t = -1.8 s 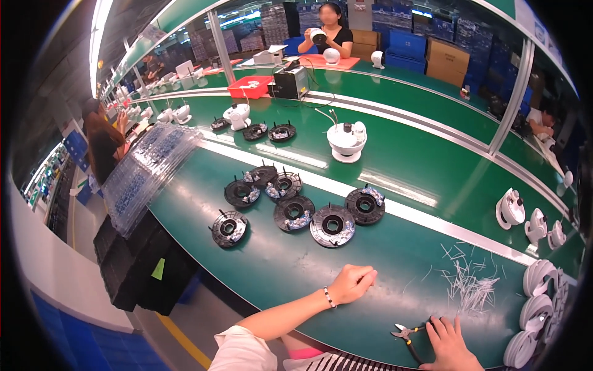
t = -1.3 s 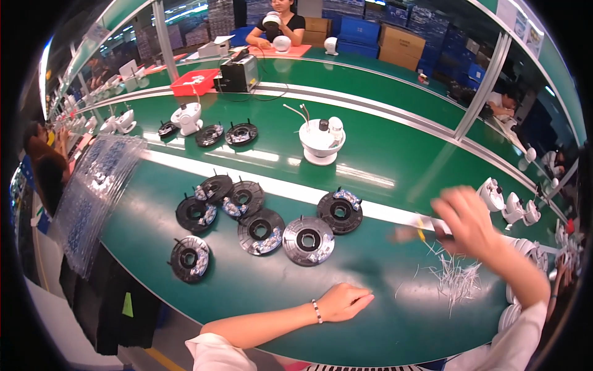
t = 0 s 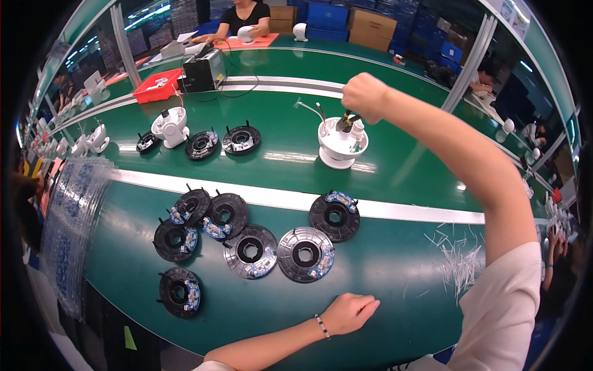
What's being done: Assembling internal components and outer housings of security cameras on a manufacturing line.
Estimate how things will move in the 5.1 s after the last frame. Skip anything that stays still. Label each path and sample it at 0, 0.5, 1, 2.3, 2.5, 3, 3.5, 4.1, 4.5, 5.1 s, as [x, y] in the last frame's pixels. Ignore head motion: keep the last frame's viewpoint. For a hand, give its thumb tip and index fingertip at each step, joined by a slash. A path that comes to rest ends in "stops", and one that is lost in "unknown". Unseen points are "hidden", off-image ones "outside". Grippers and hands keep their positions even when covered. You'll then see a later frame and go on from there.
yellow and black cutting pliers: [347, 119] [300, 93] [258, 132] [122, 246] [151, 198] [146, 210] [252, 135] [240, 183] [196, 333] [330, 103]
black disc with circuit board: [241, 141] [241, 141] [254, 140] [131, 262] [138, 263] stops
black disc with circuit board: [191, 207] [191, 207] [191, 207] [191, 207] [187, 201] [161, 206] stops
black disc with circuit board: [202, 145] [202, 145] [202, 145] [202, 145] [202, 145] [202, 145] [279, 157] [261, 209] [231, 293] [242, 301]
left hand: [375, 303]/[367, 311] [379, 302]/[371, 311] [385, 302]/[378, 306] [371, 320]/[380, 295] [382, 316]/[390, 289] [384, 308]/[387, 297] [381, 300]/[370, 304] [382, 300]/[369, 307] [381, 304]/[366, 309] [376, 304]/[363, 309]
right hand: [372, 112]/[365, 108] [335, 89]/[317, 72] [262, 148]/[265, 146] [134, 265]/[139, 256] [155, 219]/[165, 214] [165, 229]/[160, 203] [255, 150]/[256, 148] [263, 217]/[255, 209] [227, 341]/[224, 327] [350, 114]/[348, 98]

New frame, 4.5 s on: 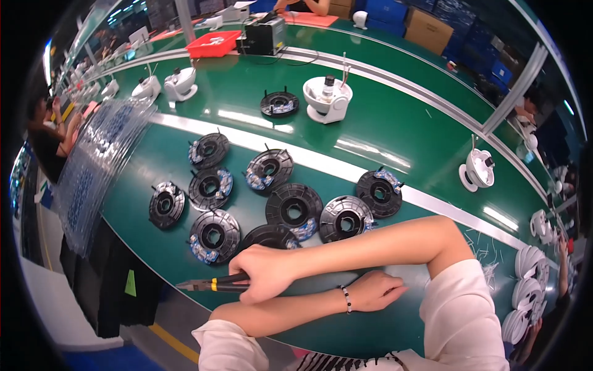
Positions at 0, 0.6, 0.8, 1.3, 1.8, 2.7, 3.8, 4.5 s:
yellow and black cutting pliers: [216, 284] [391, 88] [380, 94] [388, 100] [399, 108] [482, 288] [522, 291] [525, 299]
black disc with circuit board: [266, 247] [273, 259] stops
white camera housing with wires: [327, 98] [327, 98] [327, 98] [327, 98] [327, 98] [327, 98] [537, 223] [556, 255]
left hand: [404, 290]/[388, 292] [399, 289]/[385, 291] [399, 289]/[385, 292] [398, 291]/[385, 293] [397, 290]/[384, 292] [406, 210]/[412, 211] [501, 203]/[500, 201] [512, 212]/[509, 218]
right hand: [248, 297]/[247, 282] [408, 102]/[410, 87] [398, 106]/[398, 91] [409, 112]/[409, 100] [418, 120]/[419, 114] [469, 299]/[476, 280] [511, 292]/[517, 279] [514, 303]/[520, 285]

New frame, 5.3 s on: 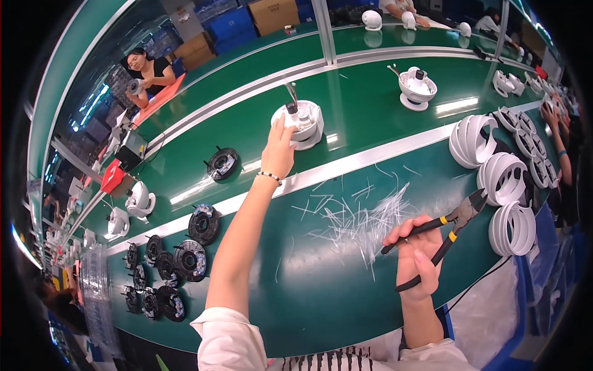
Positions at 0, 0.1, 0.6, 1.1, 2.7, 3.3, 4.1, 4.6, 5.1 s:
yellow and black cutting pliers: [448, 228] [450, 229] [449, 222] [455, 212] [363, 227] [231, 226] [201, 149] [213, 144] [226, 140]
black disc with circuit board: [222, 164] [222, 164] [222, 164] [240, 164] [190, 295] stops
left hand: [292, 145]/[291, 134] [288, 150]/[283, 139] [305, 167]/[302, 169] [265, 167]/[261, 164] [224, 263]/[219, 254] [263, 298]/[248, 307] [265, 302]/[254, 309] stops
right hand: [417, 255]/[416, 218] [417, 255]/[418, 217] [423, 252]/[418, 212] [439, 234]/[430, 201] [380, 240]/[347, 237] [257, 217]/[217, 193] [219, 143]/[214, 134] [229, 132]/[223, 127] [245, 133]/[241, 127]

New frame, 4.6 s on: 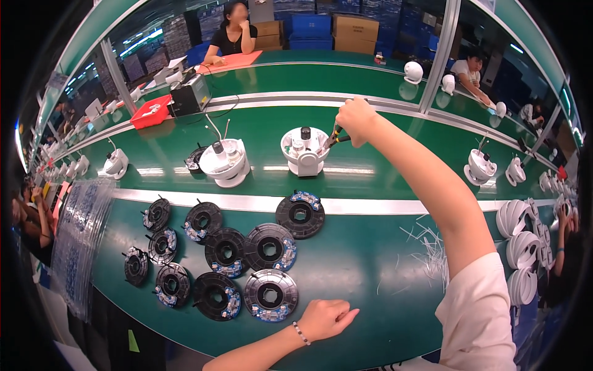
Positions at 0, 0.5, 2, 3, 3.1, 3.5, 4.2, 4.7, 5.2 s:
yellow and black cutting pliers: [335, 137] [351, 141] [278, 132] [448, 270] [446, 272] [446, 292] [453, 300] [450, 315] [443, 323]
white camera housing with wires: [305, 151] [305, 151] [305, 151] [305, 151] [305, 151] [418, 157] [506, 171] [479, 160] [469, 165]
left hand: [356, 311]/[338, 318] [356, 312]/[338, 318] [362, 310]/[347, 314] [381, 206]/[381, 186] [371, 177]/[373, 153] [380, 171]/[380, 156] [448, 147]/[461, 162] [455, 166]/[443, 154] [421, 180]/[419, 163]
right hand: [361, 136]/[354, 127] [376, 144]/[373, 137] [301, 127]/[288, 119] [441, 282]/[448, 262] [441, 284]/[449, 265] [444, 300]/[454, 280] [446, 311]/[451, 288] [445, 319]/[452, 297] [438, 319]/[446, 301]

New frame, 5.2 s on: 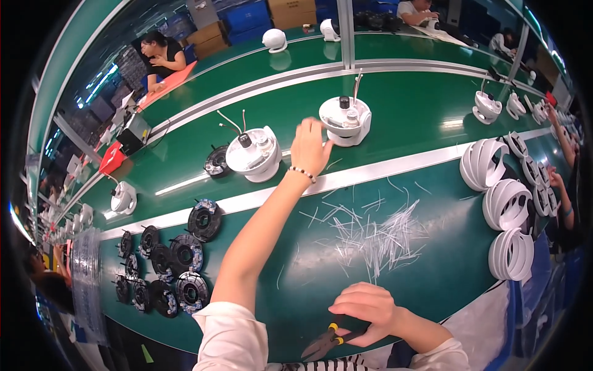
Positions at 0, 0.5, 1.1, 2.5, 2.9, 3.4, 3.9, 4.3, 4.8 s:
yellow and black cutting pliers: [337, 335] [329, 328] [308, 325] [168, 209] [155, 137] [166, 151] [171, 145] [173, 142] [286, 220]
black disc with circuit board: [219, 161] [219, 161] [239, 158] [226, 255] stops
left hand: [333, 148]/[323, 131] [343, 176]/[340, 176] [240, 172]/[241, 167] [259, 317]/[258, 317] [262, 314]/[263, 313] [259, 309]/[259, 312] [257, 311]/[258, 311] [246, 317]/[247, 318] [160, 177]/[154, 184]
right hand: [338, 326]/[333, 309] [338, 321]/[332, 303] [334, 314]/[326, 298] [166, 206]/[133, 201] [153, 137]/[141, 134] [165, 145]/[157, 144] [169, 136]/[165, 135] [179, 145]/[153, 135] [363, 207]/[341, 172]

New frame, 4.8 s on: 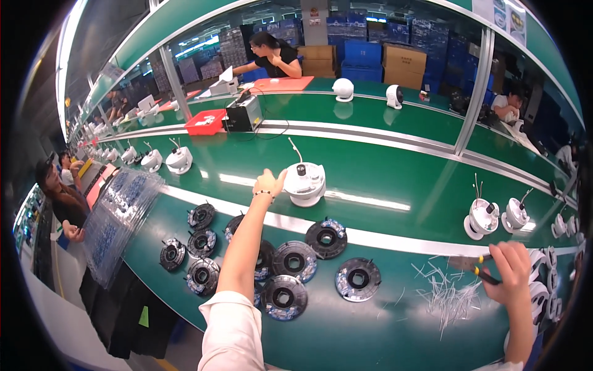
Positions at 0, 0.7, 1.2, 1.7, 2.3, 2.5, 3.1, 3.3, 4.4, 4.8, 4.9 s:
yellow and black cutting pliers: [479, 265] [381, 106] [133, 187] [102, 195] [100, 161] [103, 154] [111, 137] stops
white camera housing with wires: [179, 160] [179, 160] [179, 160] [179, 160] [179, 160] [179, 160] [201, 160] [178, 171] [220, 162] [131, 184] [125, 192]
left hand: [280, 173]/[266, 175] [401, 319]/[401, 300] [329, 339]/[335, 334] [314, 339]/[318, 335] [351, 368]/[353, 364] [361, 362]/[363, 358] [374, 306]/[373, 303] [365, 324]/[366, 321] [223, 170]/[219, 169] [129, 191]/[128, 189] [124, 197]/[122, 194]
right hand: [489, 269]/[495, 247] [354, 137]/[344, 134] [113, 210]/[110, 210] [87, 212]/[86, 215] [86, 196]/[89, 185] [133, 192]/[136, 188] [210, 171]/[204, 162] [209, 232]/[190, 223] outside/[356, 362] stops

